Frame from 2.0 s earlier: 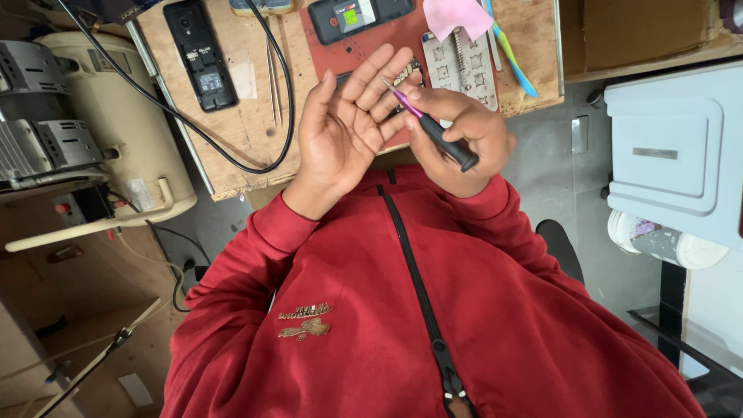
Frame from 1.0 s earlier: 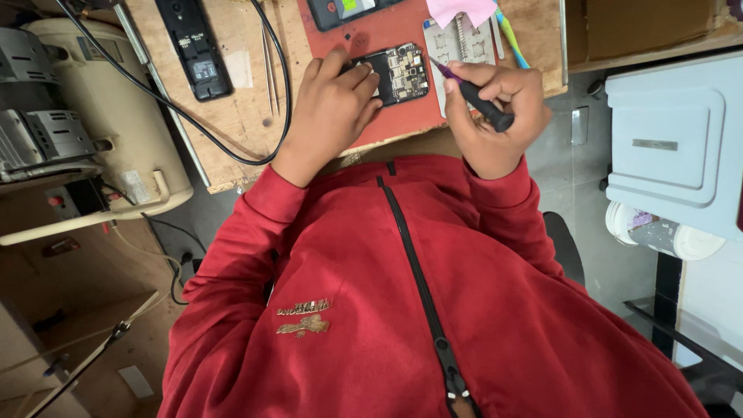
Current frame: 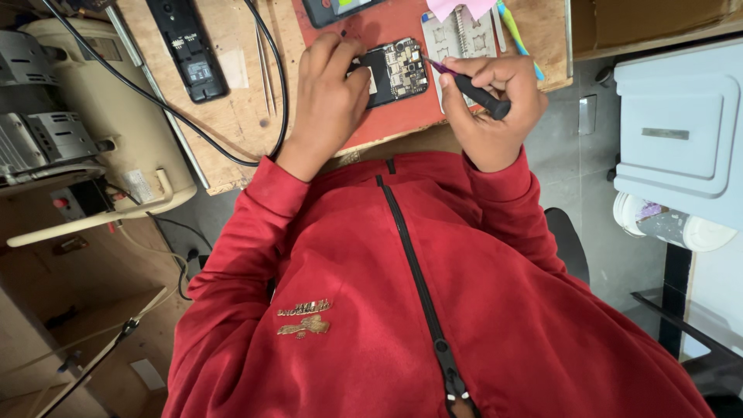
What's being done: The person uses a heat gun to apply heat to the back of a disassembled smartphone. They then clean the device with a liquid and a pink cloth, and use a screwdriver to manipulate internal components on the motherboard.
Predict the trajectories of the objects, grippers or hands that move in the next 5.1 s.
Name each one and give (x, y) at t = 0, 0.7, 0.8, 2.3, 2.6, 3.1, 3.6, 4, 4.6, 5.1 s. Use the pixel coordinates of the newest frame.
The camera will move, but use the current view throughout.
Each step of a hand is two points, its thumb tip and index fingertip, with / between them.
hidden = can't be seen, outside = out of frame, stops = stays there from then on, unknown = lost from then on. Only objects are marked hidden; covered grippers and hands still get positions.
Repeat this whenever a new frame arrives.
black and purple screwdriver: (469, 87) (472, 121) (469, 122) (472, 117) (468, 116) (464, 117) (462, 116) (465, 112) (471, 109) (480, 82)
left hand: (364, 84)/(361, 75) (361, 76)/(372, 76) (365, 79)/(378, 76) (380, 87)/(391, 85) (386, 91)/(389, 95) (385, 90)/(387, 89) (387, 90)/(389, 90) (387, 92)/(392, 91) (383, 88)/(387, 89) (351, 63)/(350, 63)
right hand: (448, 73)/(484, 76) (444, 117)/(518, 114) (441, 118)/(515, 118) (436, 103)/(522, 102) (438, 111)/(532, 103) (437, 112)/(528, 105) (436, 111)/(532, 100) (435, 112)/(554, 97) (443, 106)/(559, 89) (457, 82)/(534, 49)

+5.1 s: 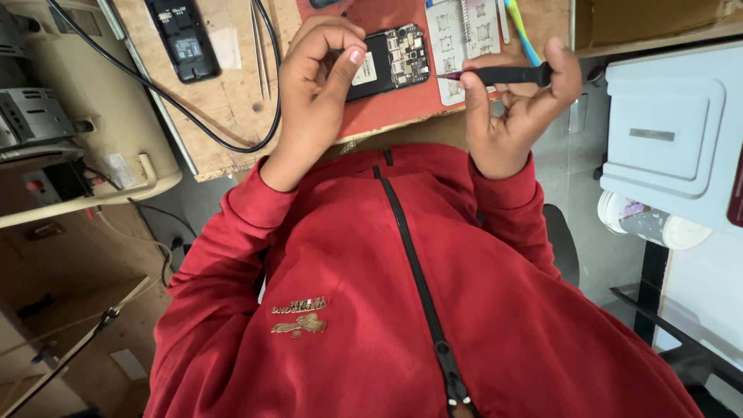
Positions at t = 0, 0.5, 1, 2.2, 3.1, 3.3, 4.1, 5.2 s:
black and purple screwdriver: (493, 75) (481, 74) (485, 73) (567, 41) (517, 43) (523, 37) (448, 30) (442, 81)
left hand: (359, 49)/(358, 49) (346, 36)/(344, 42) (361, 84)/(363, 87) (387, 155)/(380, 118) (390, 164)/(390, 167) (392, 166)/(379, 172) (386, 154)/(383, 152) (407, 106)/(410, 96)
right hand: (467, 74)/(554, 43) (455, 74)/(529, 44) (459, 70)/(533, 42) (535, 51)/(633, 21) (494, 45)/(556, 17) (501, 46)/(535, 6) (453, 40)/(458, 37) (420, 100)/(418, 100)

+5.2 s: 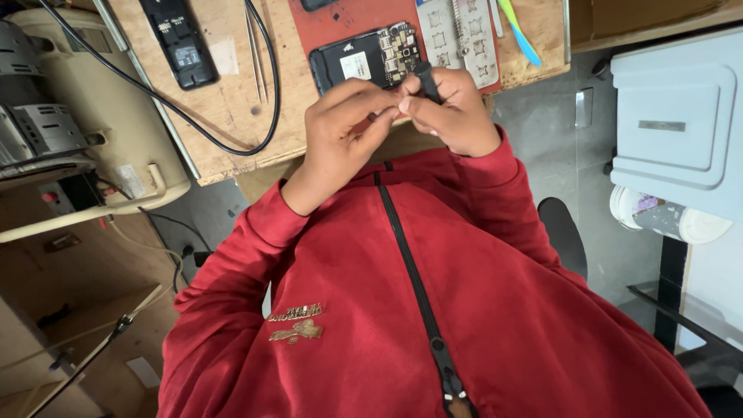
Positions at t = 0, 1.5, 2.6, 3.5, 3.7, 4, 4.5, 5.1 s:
black and purple screwdriver: (427, 84) (411, 86) (371, 92) (410, 84) (408, 94) (409, 96) (399, 106) (407, 105)
left hand: (391, 110)/(393, 100) (346, 89)/(323, 59) (346, 91)/(324, 60) (344, 91)/(324, 64) stops
right hand: (407, 103)/(405, 103) (402, 87)/(405, 81) (390, 88)/(397, 92) (398, 87)/(415, 87) (401, 96)/(410, 94) (403, 97)/(403, 93) (396, 107)/(399, 95) (397, 102)/(399, 93)

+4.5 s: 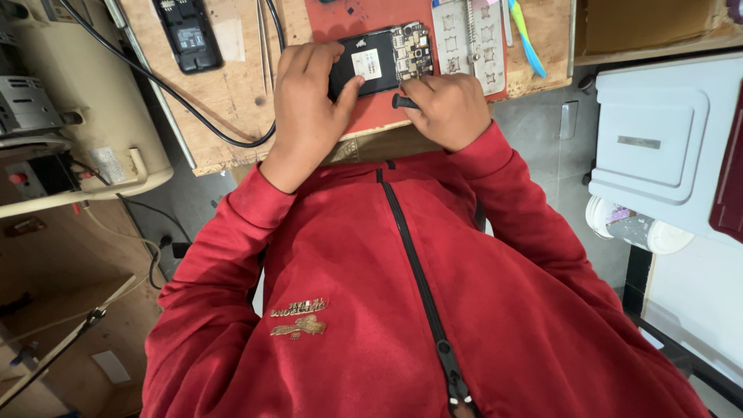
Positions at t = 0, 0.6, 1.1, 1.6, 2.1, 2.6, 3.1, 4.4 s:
black and purple screwdriver: (407, 102) (416, 101) (470, 54) (449, 74) (417, 87) (422, 86) (429, 81) (429, 42)
black smartphone with exposed motherboard: (378, 60) (376, 60) (376, 59) (374, 58) (372, 59) (372, 59) (378, 59) (373, 46)
left hand: (355, 82)/(339, 53) (356, 84)/(342, 54) (356, 83)/(341, 55) (355, 84)/(341, 56) (354, 83)/(339, 55) (353, 84)/(338, 54) (349, 79)/(330, 44) (339, 60)/(328, 49)
right hand: (404, 103)/(408, 90) (406, 97)/(408, 89) (452, 64)/(443, 55) (438, 66)/(426, 65) (409, 89)/(408, 85) (409, 90)/(413, 86) (426, 84)/(434, 72) (422, 41)/(425, 39)

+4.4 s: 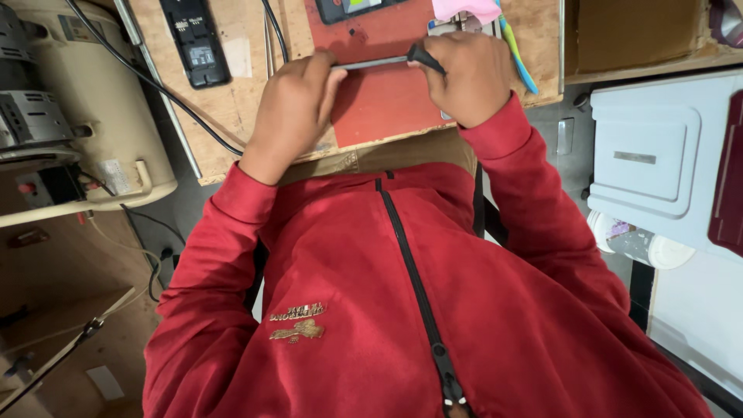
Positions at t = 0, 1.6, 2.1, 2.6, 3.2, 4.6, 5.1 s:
black and purple screwdriver: (426, 59) hidden outside stops
black smartphone with exposed motherboard: (374, 63) (370, 81) (374, 72) (369, 78) stops
clear plastic spray bottle: hidden outside outside (575, 28) (471, 153) (530, 164) (512, 172)
left hand: (341, 75)/(331, 65) (352, 118)/(331, 47) (354, 114)/(324, 43) (349, 117)/(320, 50) (327, 120)/(328, 53) (283, 83)/(275, 31) (285, 83)/(276, 26)

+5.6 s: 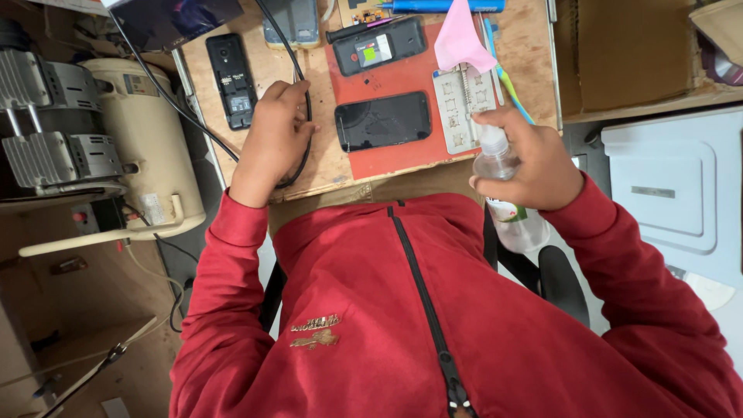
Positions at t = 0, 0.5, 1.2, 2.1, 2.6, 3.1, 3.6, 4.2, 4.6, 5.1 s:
clear plastic spray bottle: (507, 194) (523, 172) (565, 11) (581, 12) stops
pink cloth: (462, 42) (462, 42) (462, 42) (462, 42) (460, 26) (405, 101) (370, 103) (403, 110) (399, 108) (370, 116)
left hand: (314, 127)/(308, 82) (329, 136)/(319, 89) (347, 155)/(340, 96) (349, 157)/(339, 97) (350, 158)/(343, 99) (352, 159)/(341, 100) (349, 153)/(343, 98) (344, 157)/(341, 83) (344, 157)/(341, 82) (343, 150)/(334, 74)
right hand: (476, 179)/(483, 121) (493, 156)/(520, 95) (572, 2)/outside (477, 67)/(482, 45) (461, 58)/(465, 47) (394, 144)/(400, 123) (354, 169)/(357, 124) (388, 168)/(393, 129) (380, 166)/(390, 118) (342, 186)/(345, 133)

